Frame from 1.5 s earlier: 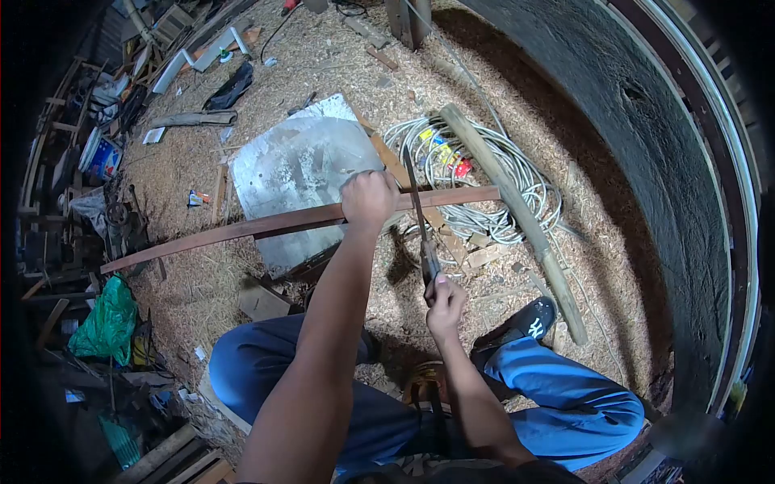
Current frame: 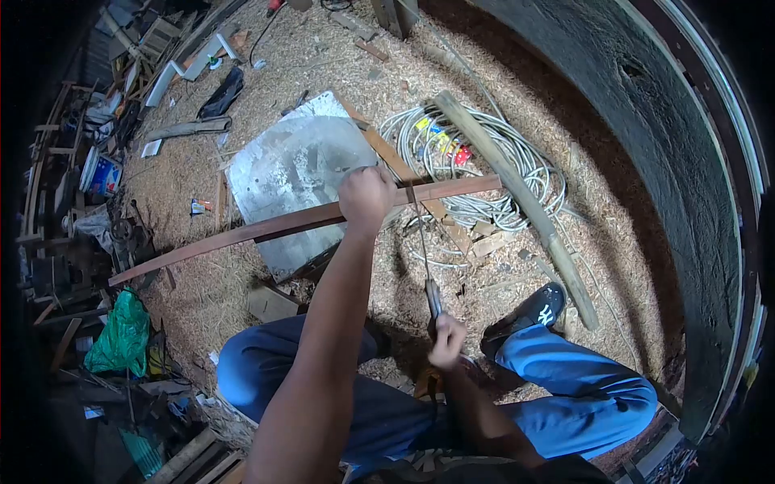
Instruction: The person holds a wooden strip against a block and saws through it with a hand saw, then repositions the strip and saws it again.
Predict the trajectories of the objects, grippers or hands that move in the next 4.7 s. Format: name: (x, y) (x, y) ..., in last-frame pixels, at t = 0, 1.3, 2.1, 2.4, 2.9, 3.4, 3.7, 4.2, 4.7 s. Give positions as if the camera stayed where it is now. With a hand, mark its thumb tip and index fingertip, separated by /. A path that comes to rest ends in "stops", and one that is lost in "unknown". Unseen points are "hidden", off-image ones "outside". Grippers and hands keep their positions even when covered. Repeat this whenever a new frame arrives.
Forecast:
hand saw: (427, 269) (429, 272) (425, 245) (424, 230) (425, 237) (425, 243) (424, 233) (422, 221) (423, 221)
right hand: (444, 312)/(437, 328) (452, 311)/(435, 319) (448, 288)/(430, 303) (447, 272)/(432, 287) (447, 281)/(433, 292) (445, 289)/(431, 301) (445, 277)/(431, 289) (446, 264)/(429, 283) (447, 260)/(432, 282)

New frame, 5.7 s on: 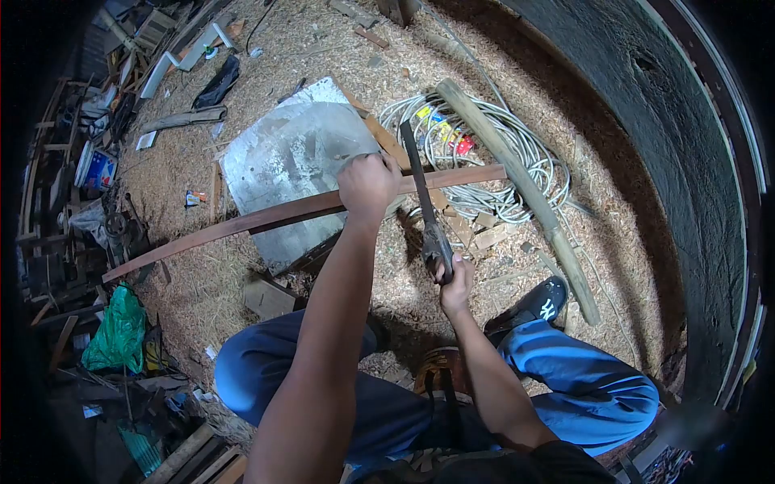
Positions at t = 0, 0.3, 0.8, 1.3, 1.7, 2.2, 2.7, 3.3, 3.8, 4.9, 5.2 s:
hand saw: (427, 211) (426, 209) (426, 214) (432, 254) (427, 236) (433, 260) (430, 255) (427, 226) (425, 225) (432, 249) (429, 244)
right hand: (459, 250)/(440, 273) (459, 249)/(442, 275) (445, 253)/(436, 275) (451, 299)/(446, 318) (446, 281)/(439, 304) (450, 303)/(448, 324) (449, 303)/(442, 321) (444, 272)/(440, 294) (441, 270)/(438, 293) (450, 295)/(447, 315) (447, 291)/(434, 307)

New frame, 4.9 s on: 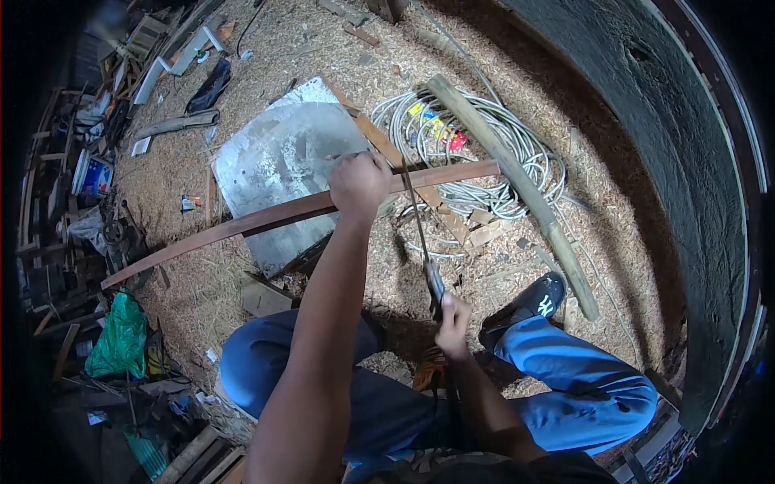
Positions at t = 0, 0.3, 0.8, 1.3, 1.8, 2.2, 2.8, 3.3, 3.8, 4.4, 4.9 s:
hand saw: (425, 248) (421, 243) (425, 255) (425, 255) (421, 241) (426, 250) (414, 204) (416, 218) (422, 244) stops
right hand: (445, 294)/(442, 314) (440, 290)/(428, 306) (444, 290)/(435, 315) (440, 290)/(436, 314) (438, 274)/(430, 301) (442, 288)/(437, 313) (432, 242)/(427, 271) (433, 247)/(428, 275) (438, 279)/(435, 303) (445, 286)/(437, 315) (442, 278)/(435, 301)

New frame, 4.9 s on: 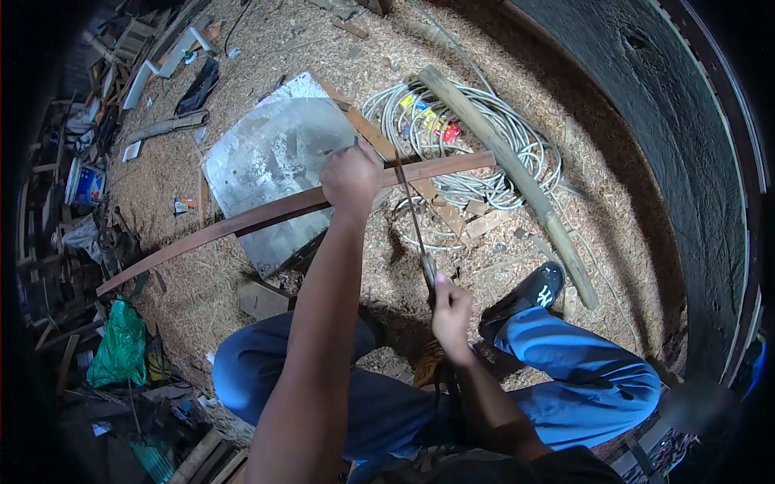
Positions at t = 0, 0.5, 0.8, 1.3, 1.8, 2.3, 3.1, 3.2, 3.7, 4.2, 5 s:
hand saw: (420, 241) (414, 214) (420, 249) (420, 244) (415, 220) (410, 205) (419, 231) (410, 198) (410, 205) (414, 216) (411, 208)
right hand: (440, 271)/(434, 295) (432, 252)/(429, 279) (439, 283)/(433, 308) (437, 276)/(433, 301) (434, 251)/(430, 280) (429, 235)/(426, 265) (440, 262)/(434, 291) (437, 229)/(427, 263) (435, 236)/(424, 270) stops

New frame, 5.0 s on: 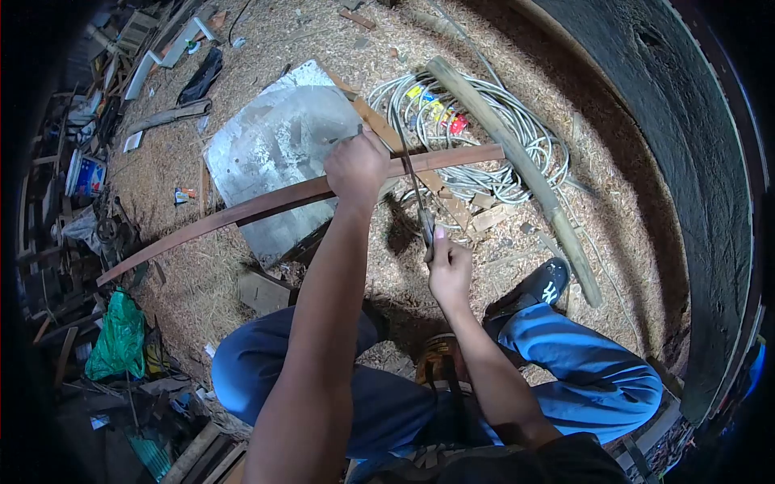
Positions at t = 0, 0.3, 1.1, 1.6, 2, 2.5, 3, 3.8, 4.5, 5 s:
hand saw: (419, 198) (427, 236) (428, 245) (431, 244) (429, 247) (426, 241) (424, 227) (429, 247) (419, 195) (419, 200)
right hand: (441, 232)/(434, 264) (448, 270)/(440, 298) (446, 277)/(440, 307) (448, 278)/(443, 308) (444, 276)/(440, 302) (445, 275)/(438, 306) (445, 256)/(437, 289) (447, 280)/(438, 304) (438, 228)/(432, 262) (442, 232)/(434, 263)

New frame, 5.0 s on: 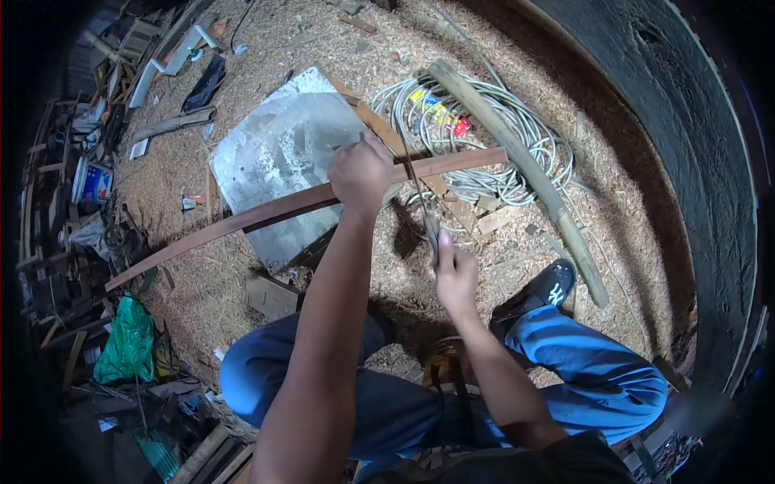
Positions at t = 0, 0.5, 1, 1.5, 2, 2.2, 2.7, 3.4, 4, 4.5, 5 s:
hand saw: (423, 206) (430, 228) (433, 240) (436, 245) (433, 241) (421, 196) (423, 203) (432, 236) (420, 191) (430, 224) (428, 226)
right hand: (446, 237)/(439, 267) (448, 259)/(440, 287) (450, 270)/(444, 295) (454, 276)/(447, 302) (452, 275)/(445, 300) (445, 228)/(436, 261) (440, 241)/(438, 269) (436, 274)/(449, 246) (429, 233)/(438, 207) (432, 260)/(437, 231) (435, 257)/(437, 229)

